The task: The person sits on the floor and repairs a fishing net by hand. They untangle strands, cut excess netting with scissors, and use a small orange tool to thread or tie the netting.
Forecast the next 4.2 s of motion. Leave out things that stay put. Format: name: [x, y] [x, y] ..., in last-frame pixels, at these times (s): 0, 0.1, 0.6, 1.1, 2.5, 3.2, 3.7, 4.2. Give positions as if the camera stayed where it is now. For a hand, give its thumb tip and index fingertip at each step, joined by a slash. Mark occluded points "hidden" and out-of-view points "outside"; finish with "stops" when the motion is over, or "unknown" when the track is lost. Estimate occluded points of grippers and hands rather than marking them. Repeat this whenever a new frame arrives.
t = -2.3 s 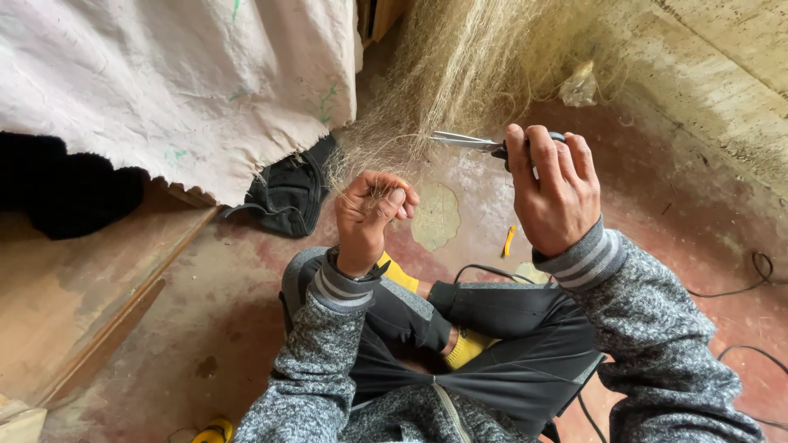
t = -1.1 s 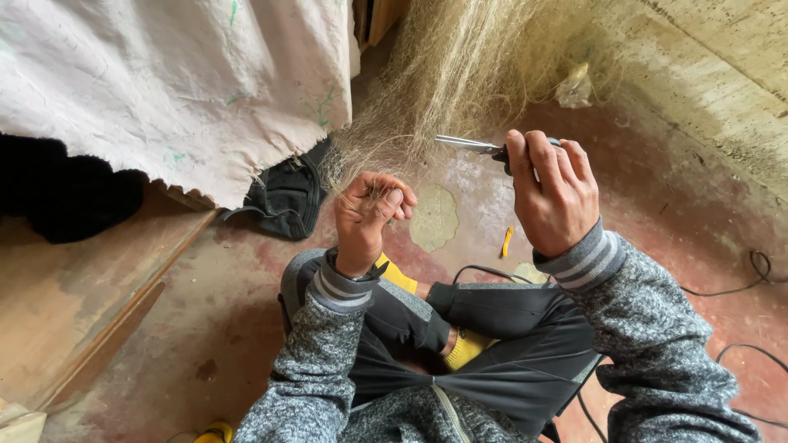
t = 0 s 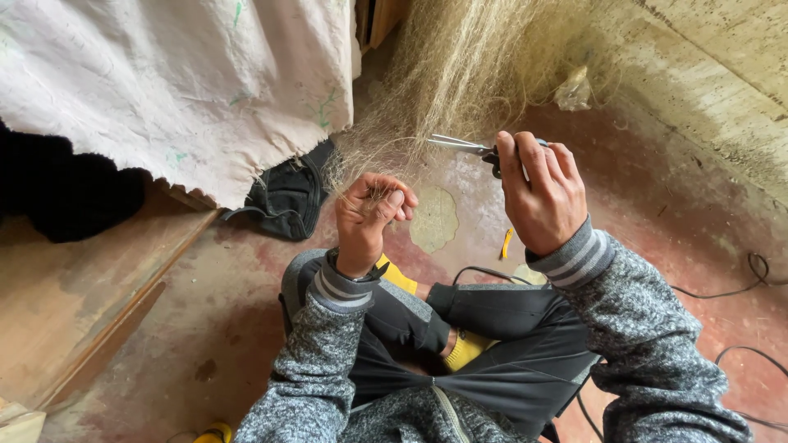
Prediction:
black-handled scissors: [486, 151] [487, 152] [487, 152] [488, 156] [472, 161] stops
right hand: [513, 156]/[503, 140] [513, 156]/[502, 141] [514, 155]/[503, 140] [515, 161]/[503, 146] [490, 174]/[488, 151] [485, 176]/[483, 152] stops

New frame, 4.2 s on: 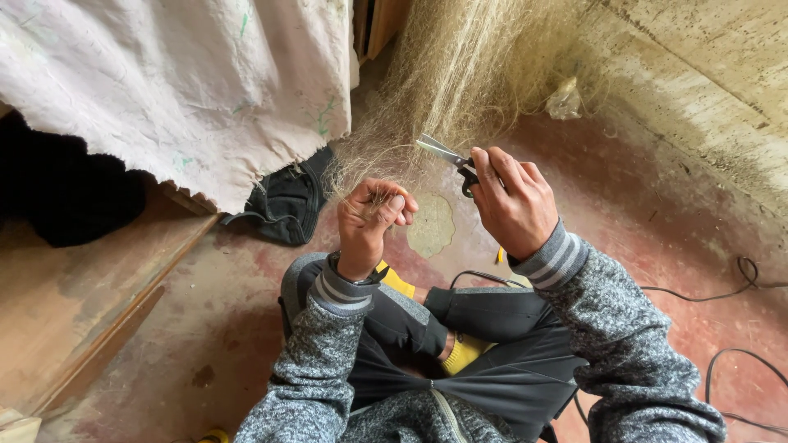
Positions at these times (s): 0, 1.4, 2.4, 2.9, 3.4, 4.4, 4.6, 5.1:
black-handled scissors: [464, 164] [470, 191] [451, 181] [452, 180] [529, 195] [473, 213] [459, 212] [460, 206]
beige fishing net: [452, 76] [482, 77] [469, 76] [470, 75] [472, 76] [481, 76] stops
left hand: [400, 199]/[402, 197] [417, 197]/[420, 197] [413, 203]/[416, 201] [412, 204]/[415, 202] [406, 198]/[409, 197] [414, 202]/[417, 201] [418, 204]/[422, 203] [418, 204]/[421, 205]
right hand: [478, 176]/[474, 153] [468, 217]/[475, 186] [451, 204]/[457, 170] [452, 203]/[457, 171] [513, 217]/[531, 187] [472, 240]/[475, 206] [458, 242]/[463, 210] [457, 234]/[464, 200]

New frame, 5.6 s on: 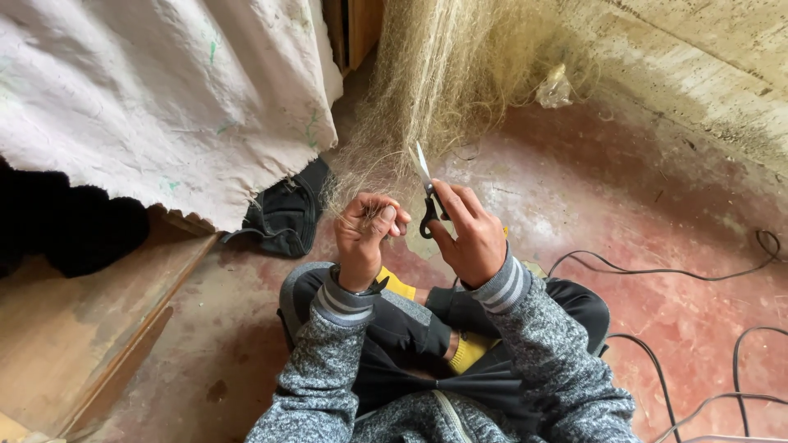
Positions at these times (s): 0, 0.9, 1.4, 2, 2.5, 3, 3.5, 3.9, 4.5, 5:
black-handled scissors: [428, 188] [426, 194] [455, 199] [467, 181] [498, 171] [514, 163] [507, 165] [503, 169] [508, 167] [501, 173]
beige fishing net: [437, 78] [439, 79] [443, 78] [454, 81] [481, 68] [484, 55] [468, 53] stops
left hand: [391, 209]/[395, 208] [392, 210]/[395, 208] [391, 209]/[395, 208] [387, 195]/[392, 199] [396, 174]/[402, 186] [434, 149]/[438, 138] [404, 138]/[411, 142] [408, 147]/[404, 131] [418, 142]/[426, 140] [414, 149]/[421, 151]
right hand: [433, 217]/[434, 182] [429, 220]/[431, 186] [443, 226]/[457, 190] [476, 232]/[450, 191] [497, 217]/[484, 181] [512, 208]/[493, 173] [505, 207]/[490, 174] [497, 209]/[488, 175] [496, 207]/[496, 170] [492, 213]/[489, 174]

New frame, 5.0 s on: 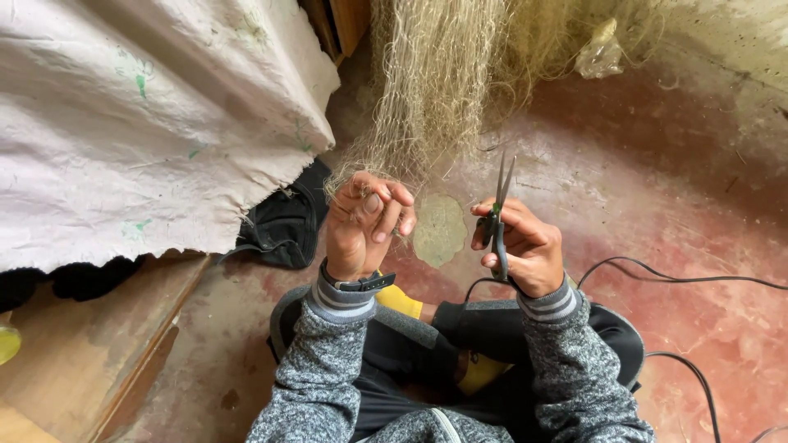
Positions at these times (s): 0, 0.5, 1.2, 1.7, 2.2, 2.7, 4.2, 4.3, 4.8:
black-handled scissors: [496, 212] [517, 232] [452, 247] [445, 242] [445, 245] [548, 224] [475, 257] stops
orange netting needle: hidden [524, 255] [524, 255] [524, 255] [524, 255] [524, 255] [502, 203] [502, 198] [446, 181]
beige fishing net: [441, 78] [443, 77] [431, 73] [428, 71] [430, 71] [427, 107] [408, 107] [413, 102] [405, 96]
left hand: [380, 198]/[388, 199] [385, 196]/[390, 198] [374, 195]/[379, 196] [373, 195]/[379, 197] [371, 196]/[377, 197] [349, 190]/[357, 189] [337, 180]/[349, 179] [342, 179]/[352, 179] [342, 186]/[343, 181]
right hand: [483, 263]/[483, 212] [482, 268]/[503, 223] [476, 299]/[444, 265] [467, 294]/[437, 259] [463, 299]/[441, 266] [538, 240]/[548, 221] [504, 203]/[514, 196] [503, 199]/[511, 190] [447, 182]/[440, 176]

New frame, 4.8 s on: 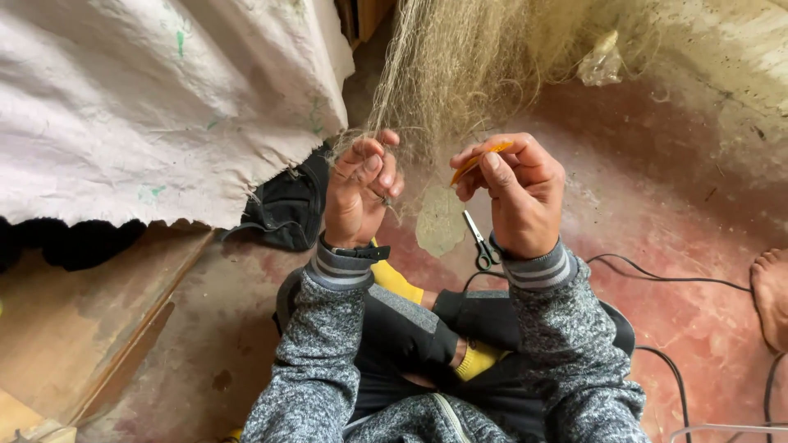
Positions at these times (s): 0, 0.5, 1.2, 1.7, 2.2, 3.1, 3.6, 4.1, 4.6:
orange netting needle: [480, 159] [459, 152] [481, 177] [521, 198] [625, 184] outside outside [565, 171] [453, 152]
beige fishing net: [449, 71] [445, 70] [441, 72] [453, 78] [446, 85] [443, 87] [444, 85] [465, 80] [457, 77]
left hand: [377, 157]/[379, 153] [416, 202]/[405, 174] [403, 194]/[394, 175] [386, 195]/[380, 178] [377, 197]/[374, 180] [370, 195]/[369, 181] [370, 195]/[367, 181] [391, 195]/[386, 177] [388, 193]/[384, 176]
right hand: [490, 156]/[481, 150] [476, 146]/[468, 146] [494, 170]/[487, 166] [532, 192]/[527, 189] [647, 179]/[638, 187] outside outside [568, 166]/[562, 156] [466, 154]/[443, 131]

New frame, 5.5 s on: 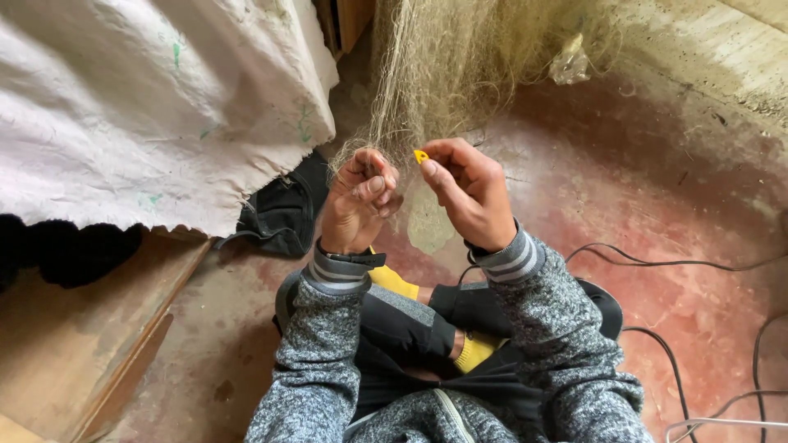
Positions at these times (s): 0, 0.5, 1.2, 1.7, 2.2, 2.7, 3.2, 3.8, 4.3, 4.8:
orange netting needle: [422, 158] [527, 224] [514, 221] [443, 203] [525, 232] [616, 242] [629, 227] [566, 236] [585, 243] [584, 218]
beige fishing net: [440, 70] [450, 74] [497, 144] [415, 107] [450, 92] [536, 121] [506, 106] [459, 109] [496, 131] [516, 90]
left hand: [382, 180]/[380, 165] [391, 178]/[386, 165] [418, 226]/[410, 205] [332, 179]/[339, 166] [340, 169]/[345, 152] [439, 206]/[449, 200] [388, 204]/[402, 207] [405, 240]/[410, 254] [480, 218]/[486, 201] [452, 196]/[457, 202]
right hand: [423, 170]/[417, 153] [490, 205]/[505, 178] [463, 217]/[455, 212] [394, 219]/[385, 216] [485, 227]/[473, 226] [579, 236]/[565, 237] [599, 215]/[585, 216] [535, 228]/[523, 227] [544, 238]/[534, 238] [544, 211]/[535, 214]

